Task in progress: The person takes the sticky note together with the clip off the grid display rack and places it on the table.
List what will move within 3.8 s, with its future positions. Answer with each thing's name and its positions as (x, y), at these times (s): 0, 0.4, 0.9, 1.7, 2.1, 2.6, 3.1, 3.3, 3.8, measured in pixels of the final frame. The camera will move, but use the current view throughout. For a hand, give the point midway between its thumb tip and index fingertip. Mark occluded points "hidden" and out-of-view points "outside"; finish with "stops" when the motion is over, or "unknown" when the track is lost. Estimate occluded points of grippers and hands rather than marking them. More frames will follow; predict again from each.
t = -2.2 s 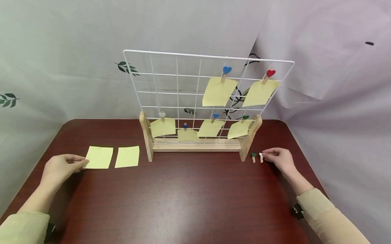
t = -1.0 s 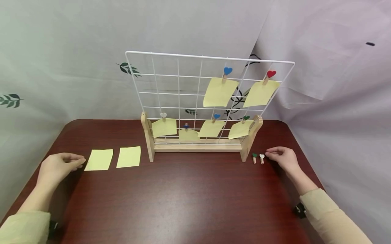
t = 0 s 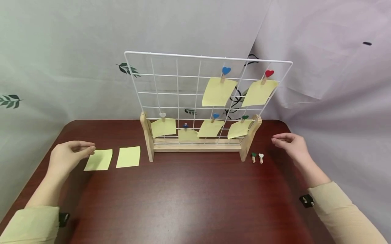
left hand: (88, 147) (97, 143) (111, 138) (131, 131) (142, 127) (158, 122) (174, 117) (178, 115) (191, 108)
right hand: (273, 140) (275, 135) (273, 129) (265, 121) (260, 119) (252, 115) (245, 106) (240, 102) (235, 87)

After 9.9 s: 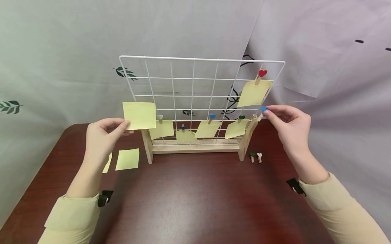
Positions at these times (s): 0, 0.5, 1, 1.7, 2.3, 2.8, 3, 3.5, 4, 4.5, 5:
yellow sticky note: (140, 115) (125, 123) (111, 130) (99, 140) (91, 147) (84, 152) (81, 154) (74, 158) (71, 161) stops
blue heart clip: (263, 112) (268, 119) (272, 126) (275, 132) (272, 138) (269, 143) (269, 144) (268, 147) (267, 150) (266, 154) (265, 154)
left hand: (125, 123) (109, 130) (96, 137) (82, 148) (72, 155) (65, 160) (61, 162) (53, 167) (50, 170) (47, 172) (46, 170)
right hand: (265, 109) (270, 115) (274, 122) (276, 130) (274, 136) (271, 141) (270, 142) (269, 145) (268, 149) (266, 152) (265, 152)

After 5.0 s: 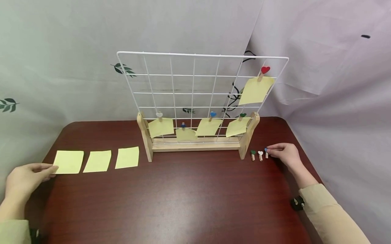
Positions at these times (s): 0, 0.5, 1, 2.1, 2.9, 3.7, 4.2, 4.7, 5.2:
left hand: (45, 169) (46, 167) (42, 168) (82, 149) (105, 140) (130, 133) (143, 130) (158, 127) (167, 122)
right hand: (266, 150) (266, 151) (268, 150) (271, 136) (271, 129) (271, 121) (271, 115) (274, 108) (272, 104)

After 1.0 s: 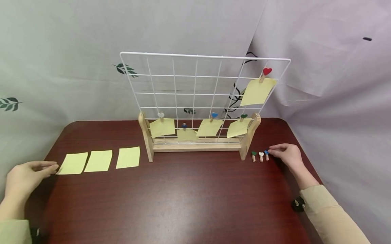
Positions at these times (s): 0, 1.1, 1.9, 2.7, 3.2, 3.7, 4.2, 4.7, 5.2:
left hand: (44, 167) (83, 148) (107, 140) (131, 133) (145, 130) (160, 127) (169, 122) (185, 115) (204, 112)
right hand: (269, 151) (272, 137) (272, 130) (272, 122) (273, 116) (275, 109) (274, 105) (274, 96) (276, 86)

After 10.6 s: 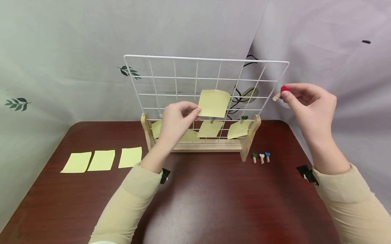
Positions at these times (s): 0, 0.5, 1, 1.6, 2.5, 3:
yellow sticky note: (214, 103) (193, 107) (175, 112) (150, 119) (126, 138) (115, 148)
red heart clip: (282, 92) (284, 99) (284, 108) (286, 121) (285, 134) (283, 142)
left hand: (198, 109) (178, 113) (159, 119) (134, 127) (109, 145) (97, 155)
right hand: (284, 88) (286, 95) (286, 106) (287, 120) (287, 133) (283, 142)

